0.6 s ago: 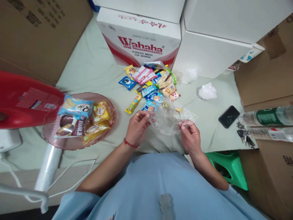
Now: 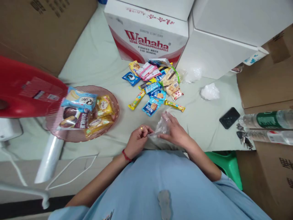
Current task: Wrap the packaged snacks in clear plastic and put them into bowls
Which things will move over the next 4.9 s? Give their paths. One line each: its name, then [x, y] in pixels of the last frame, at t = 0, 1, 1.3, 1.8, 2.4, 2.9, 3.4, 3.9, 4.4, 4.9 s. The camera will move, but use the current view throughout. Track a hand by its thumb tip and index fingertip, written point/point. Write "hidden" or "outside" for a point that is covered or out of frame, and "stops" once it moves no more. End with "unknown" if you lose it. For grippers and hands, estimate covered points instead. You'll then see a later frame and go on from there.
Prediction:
clear plastic wrap sheet: [161, 126] [161, 125] [161, 125] [167, 126] [171, 126] [167, 128] stops
blue cracker packet: hidden hidden hidden hidden hidden hidden hidden [158, 64] [176, 82] [170, 84]
left hand: [149, 137]/[143, 138] [154, 121]/[150, 128] [157, 124]/[153, 129] [146, 119]/[147, 129] [152, 130]/[155, 119] [153, 132]/[156, 122] [154, 132]/[156, 121] stops
right hand: [158, 136]/[161, 114] [166, 129]/[166, 122] [162, 127]/[161, 126] [185, 126]/[184, 129] [191, 127]/[191, 128] [171, 90]/[168, 84] [168, 83]/[169, 83] [161, 65]/[162, 66] [177, 78]/[183, 80] [148, 78]/[137, 67]

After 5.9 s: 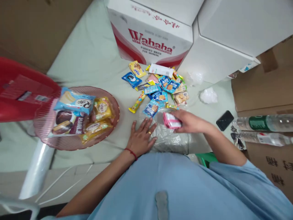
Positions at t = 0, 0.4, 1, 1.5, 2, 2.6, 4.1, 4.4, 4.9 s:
clear plastic wrap sheet: [170, 134] [170, 134] [170, 134] [170, 134] [170, 134] [169, 135] [165, 124] stops
pink snack packet: [172, 120] [185, 123] [163, 124] [163, 126] [166, 126] stops
left hand: [156, 137]/[157, 124] [156, 139]/[155, 123] [155, 140]/[153, 122] [155, 139]/[153, 122] [140, 140]/[149, 130] [144, 135]/[145, 134] [141, 119]/[140, 121] [137, 127]/[134, 122] [161, 129]/[165, 124]
right hand: [174, 131]/[167, 118] [185, 130]/[184, 117] [164, 132]/[163, 116] [166, 134]/[162, 119] [173, 135]/[170, 126] [189, 136]/[184, 136] [180, 119]/[181, 123] [179, 115]/[177, 113] [164, 116]/[162, 117]

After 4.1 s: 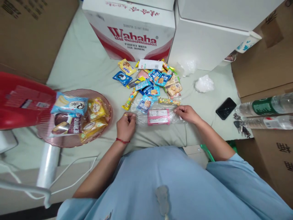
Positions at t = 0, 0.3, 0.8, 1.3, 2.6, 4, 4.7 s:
clear plastic wrap sheet: [158, 117] [157, 117] [157, 116] [157, 117] [158, 121] [164, 122] [151, 118]
pink snack packet: [159, 116] [159, 116] [159, 119] [158, 119] [156, 120] [159, 121] [151, 118]
left hand: [134, 115]/[134, 118] [129, 122]/[126, 118] [155, 123]/[159, 118] [155, 123]/[158, 118] [134, 112]/[129, 110] [156, 133]/[163, 123] [154, 141]/[160, 135]
right hand: [174, 111]/[176, 115] [171, 106]/[170, 105] [157, 110]/[156, 111] [156, 103]/[156, 104] [160, 129]/[153, 127] [179, 125]/[178, 124] [148, 118]/[152, 116]

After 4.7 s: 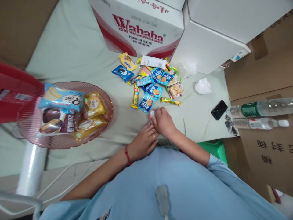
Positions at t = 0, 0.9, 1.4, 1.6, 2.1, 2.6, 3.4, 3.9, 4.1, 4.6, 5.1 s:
clear plastic wrap sheet: [153, 116] [154, 133] [78, 104] [91, 106] [101, 104] [100, 103] [95, 105] stops
pink snack packet: [153, 116] [154, 133] [78, 104] [91, 106] [101, 104] [100, 103] [95, 105] stops
clear plastic wrap sheet: hidden hidden hidden hidden hidden hidden [192, 71] [174, 110] [172, 114] [166, 111] [164, 112]
left hand: [157, 140]/[162, 133] [157, 130]/[154, 119] [70, 93]/[47, 84] [80, 93]/[59, 85] [91, 92]/[88, 98] [98, 97]/[80, 83] [139, 129]/[140, 124] [170, 112]/[167, 107] [169, 113]/[164, 113] [161, 114]/[157, 114] [156, 112]/[150, 113]
right hand: [151, 116]/[154, 114] [156, 127]/[150, 125] [169, 118]/[165, 117] [169, 121]/[166, 120] [176, 117]/[173, 119] [186, 108]/[183, 110] [192, 73]/[192, 75] [177, 112]/[177, 111] [174, 113]/[173, 113] [179, 107]/[176, 109] [172, 112]/[172, 109]

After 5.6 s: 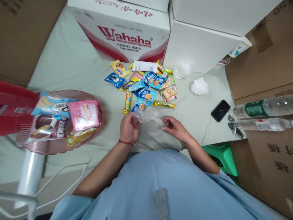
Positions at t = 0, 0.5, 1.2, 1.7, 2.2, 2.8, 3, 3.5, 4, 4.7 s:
clear plastic wrap sheet: [151, 120] [147, 122] [148, 131] [139, 135] [148, 132] [158, 126] [159, 125] [167, 118] [169, 116] [151, 132]
left hand: [135, 113]/[132, 117] [128, 114]/[129, 125] [132, 126]/[127, 128] [132, 125]/[127, 128] [117, 126]/[115, 124] [142, 119]/[139, 109] [142, 123]/[144, 115] [145, 122]/[145, 120] [154, 112]/[153, 114] [123, 147]/[123, 141]
right hand: [163, 127]/[163, 120] [159, 114]/[160, 113] [176, 133]/[176, 119] [157, 126]/[156, 126] [173, 115]/[175, 119] [174, 116]/[175, 120] [174, 117]/[175, 120] [177, 115]/[177, 118] [180, 116]/[179, 120] [169, 116]/[170, 120]

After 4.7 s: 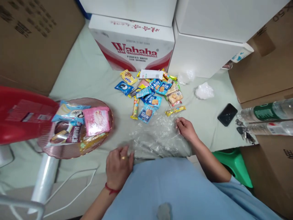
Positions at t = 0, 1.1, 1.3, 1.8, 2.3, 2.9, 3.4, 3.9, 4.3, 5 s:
clear plastic wrap sheet: [159, 136] [167, 133] [164, 142] stops
beige cracker packet: [174, 98] [174, 98] [174, 98] [174, 98] [174, 96] [159, 135] [160, 136] [165, 133] [169, 132] [176, 129]
left hand: [130, 151]/[131, 146] [142, 146]/[147, 135] [137, 140]/[141, 134] [145, 133]/[146, 126] [146, 137]/[146, 126] [146, 137]/[147, 125] [146, 136]/[147, 125] [147, 136]/[147, 125] [150, 139]/[147, 125] [150, 139]/[147, 125]
right hand: [175, 120]/[176, 124] [166, 138]/[162, 134] [144, 159]/[138, 152] [144, 157]/[142, 155] [179, 98]/[174, 91] [160, 128]/[163, 133] [161, 136]/[162, 132] [166, 136]/[168, 132] [170, 135]/[173, 132] [178, 134]/[175, 130]

